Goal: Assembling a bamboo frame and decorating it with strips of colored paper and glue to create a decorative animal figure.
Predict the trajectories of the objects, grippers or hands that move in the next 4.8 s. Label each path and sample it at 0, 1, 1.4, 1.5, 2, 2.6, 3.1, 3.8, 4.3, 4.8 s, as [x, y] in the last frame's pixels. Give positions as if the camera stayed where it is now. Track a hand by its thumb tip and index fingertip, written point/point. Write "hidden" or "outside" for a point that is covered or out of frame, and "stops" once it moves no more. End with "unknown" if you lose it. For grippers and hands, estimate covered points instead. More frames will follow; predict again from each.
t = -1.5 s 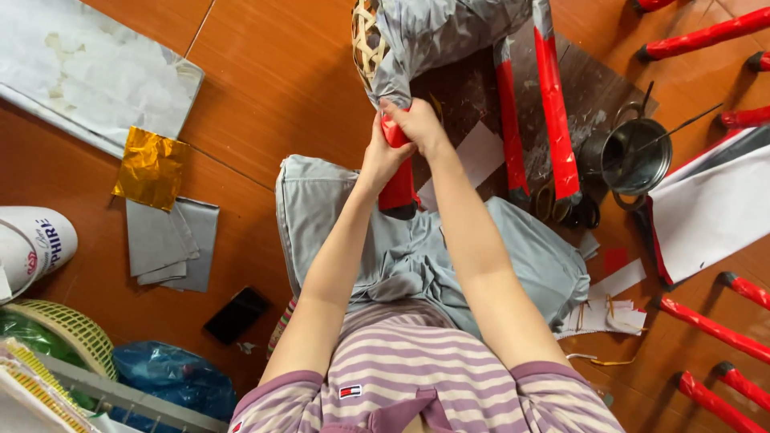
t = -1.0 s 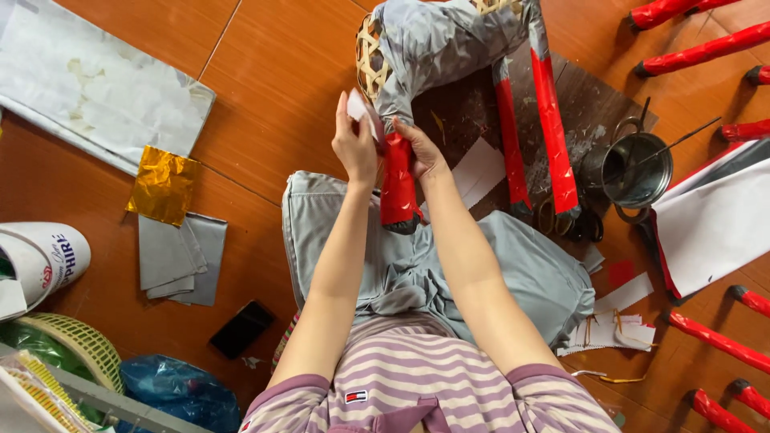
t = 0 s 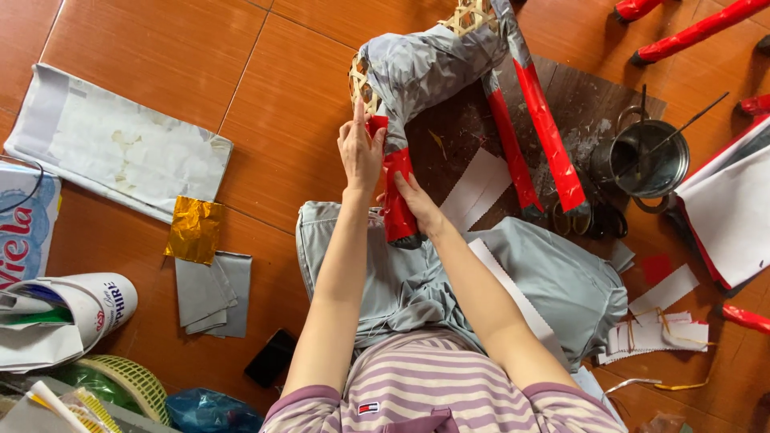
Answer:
woven bamboo animal figure with red legs: [427, 82] [434, 68] [418, 1] outside [307, 39] [303, 120] stops
red paper strip with white back: [377, 127] [380, 117] outside outside [370, 92] [401, 123] stops
red paper strip with white back and serrated edge: [511, 289] [511, 289] [511, 289] [511, 289] [511, 289] [511, 289] [494, 298] [466, 280] [451, 269] [463, 249]
left hand: [383, 129]/[357, 96] [358, 115]/[331, 94] [362, 157]/[356, 123] [353, 165]/[329, 114] [314, 211]/[275, 168] [322, 307]/[319, 307] [441, 311]/[437, 299] [416, 252]/[414, 245] [398, 231]/[373, 207] [451, 316]/[452, 314]
right hand: [397, 171]/[385, 169] [393, 186]/[402, 155] [434, 130]/[415, 102] [457, 148]/[423, 120] [396, 205]/[378, 160] [471, 266]/[471, 245] [484, 301]/[491, 287] [468, 285]/[466, 276] [482, 311]/[477, 311] [458, 314]/[459, 314]

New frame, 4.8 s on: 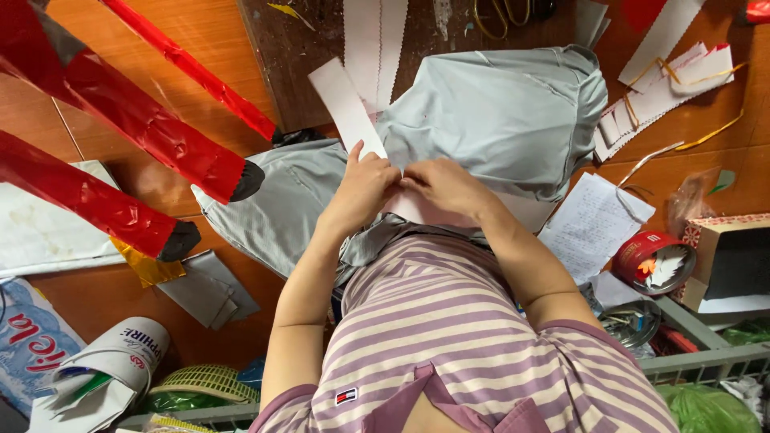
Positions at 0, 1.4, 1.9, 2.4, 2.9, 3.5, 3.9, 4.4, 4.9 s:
red paper strip with white back and serrated edge: [351, 114] [410, 171] [360, 14] outside outside outside outside [296, 31] [302, 36]
red paper strip with white back and serrated edge: [451, 210] hidden hidden [366, 34] [365, 31] [374, 30] [383, 51] outside outside
thin glue brush stick: outside outside outside outside outside outside outside outside [354, 131]
left hand: [395, 189]/[394, 187] [410, 166]/[405, 134] [372, 118]/[356, 81] [345, 55]/[344, 47] [342, 48]/[337, 41] [346, 45]/[337, 42] [352, 52]/[349, 52] [364, 89]/[364, 74] [357, 90]/[370, 84]
right hand: [403, 183]/[408, 180] [338, 307]/[337, 292] [354, 12]/outside outside outside outside outside outside [423, 153]/[410, 137]

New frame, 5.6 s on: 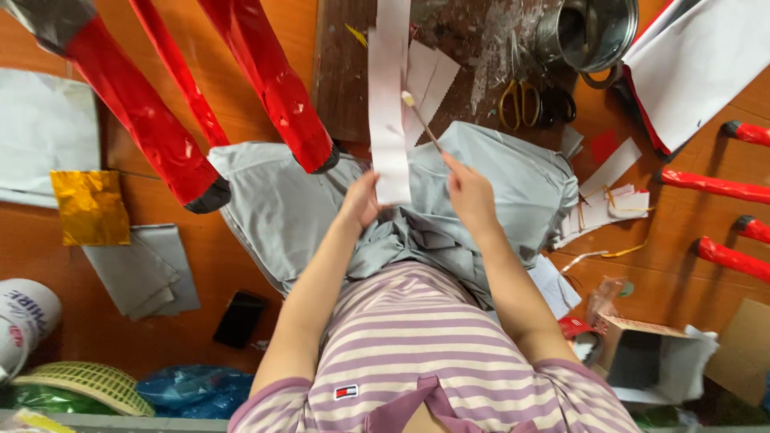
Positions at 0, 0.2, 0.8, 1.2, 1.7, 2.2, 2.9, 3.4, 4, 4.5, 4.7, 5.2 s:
red paper strip with white back and serrated edge: [389, 106] [393, 104] [392, 112] [397, 103] [382, 118] [273, 134] outside outside outside outside outside outside
thin glue brush stick: [425, 126] [415, 84] [413, 91] [590, 51] [650, 132] stops
left hand: [376, 171]/[392, 169] [377, 188]/[393, 188] [379, 193]/[395, 192] [390, 186]/[396, 169] [388, 158]/[388, 139] [207, 127]/[217, 113] outside outside outside outside outside outside
right hand: [451, 176]/[444, 154] [431, 135]/[419, 112] [421, 137]/[415, 115] [570, 65]/[570, 58] [403, 176]/[401, 173] [266, 169]/[272, 174] outside outside outside outside outside outside

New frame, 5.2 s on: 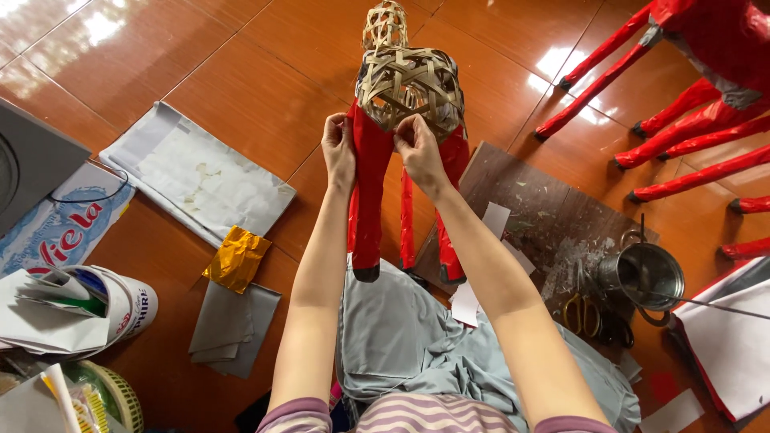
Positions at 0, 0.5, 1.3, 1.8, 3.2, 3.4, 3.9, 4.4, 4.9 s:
red paper strip with white back and serrated edge: [372, 138] [373, 142] [368, 143] [369, 158] [362, 166] stops
red paper strip with white back and serrated edge: [480, 265] [480, 265] [480, 265] [480, 265] [480, 265] [480, 265] [480, 265] [529, 269] [529, 280]
thin glue brush stick: [716, 307] [716, 307] [716, 307] [716, 307] [716, 307] [716, 307] [716, 307] [716, 307] outside
left hand: [347, 116]/[353, 117] [350, 124]/[351, 114] [357, 97]/[356, 107] [371, 108]/[377, 94] [331, 196]/[325, 181] [327, 255]/[340, 246] [470, 319]/[465, 314] [470, 310]/[465, 296] [472, 308]/[472, 307]
right hand: [394, 137]/[396, 134] [392, 139]/[395, 137] [385, 138]/[392, 135] [382, 144]/[387, 136] [380, 152]/[377, 140] [449, 211]/[448, 194] [521, 346]/[519, 347] [700, 318]/[706, 293] [689, 354]/[686, 349]

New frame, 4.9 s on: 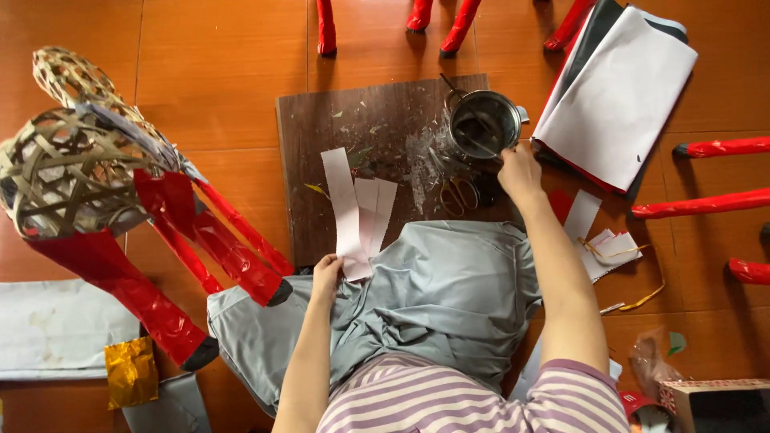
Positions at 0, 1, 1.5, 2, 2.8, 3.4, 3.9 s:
red paper strip with white back and serrated edge: [345, 214] [190, 261] [208, 255] [230, 233] [291, 365] [332, 322] [75, 413]
thin glue brush stick: [496, 142] [285, 206] [339, 295] hidden hidden hidden hidden
left hand: [343, 256]/[344, 254] [348, 260]/[357, 255] [336, 258]/[347, 253] [331, 256]/[342, 253] [341, 242]/[351, 238] [336, 250]/[345, 245] [341, 242]/[349, 230]
right hand: [506, 160]/[503, 156] [364, 214]/[356, 204] [407, 299]/[395, 289] [381, 252]/[375, 249] [363, 268]/[366, 264] [354, 269]/[358, 264] [356, 263]/[355, 250]

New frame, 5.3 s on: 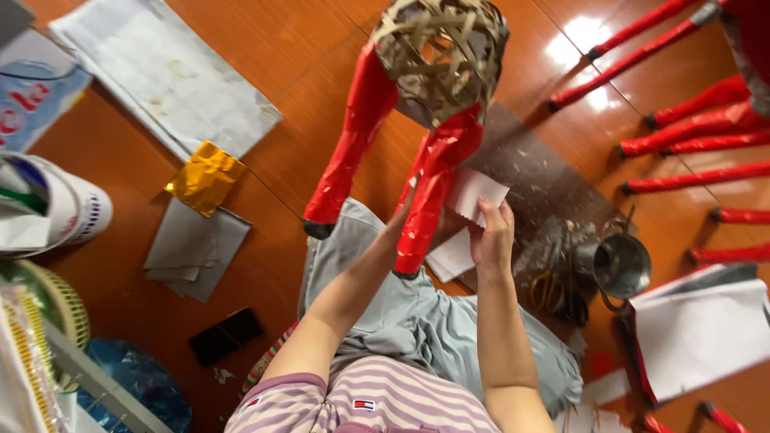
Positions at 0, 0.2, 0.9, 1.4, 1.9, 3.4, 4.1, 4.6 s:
woven bamboo animal figure with red legs: [433, 78] [433, 78] [433, 78] [433, 78] [433, 78] [426, 50] stops
red paper strip with white back and serrated edge: [373, 84] [373, 84] [373, 84] [373, 84] [373, 84] [359, 68] [356, 79] [357, 77]
red paper strip with white back and serrated edge: [472, 195] [460, 182] [437, 131] [412, 108] [410, 112] [446, 112] [446, 118] [442, 117]
left hand: [426, 184]/[454, 186] [399, 155]/[424, 148] [411, 131]/[423, 151] [389, 118]/[412, 115] [374, 114]/[387, 98] [445, 148]/[463, 88] [435, 157]/[456, 96] [436, 158]/[454, 92]
right hand: [487, 198]/[481, 188] [500, 196]/[492, 184] [446, 127]/[441, 138] [421, 136]/[414, 120] [399, 157]/[414, 117] [465, 106]/[457, 104] [462, 114]/[472, 99] [463, 101]/[460, 88]

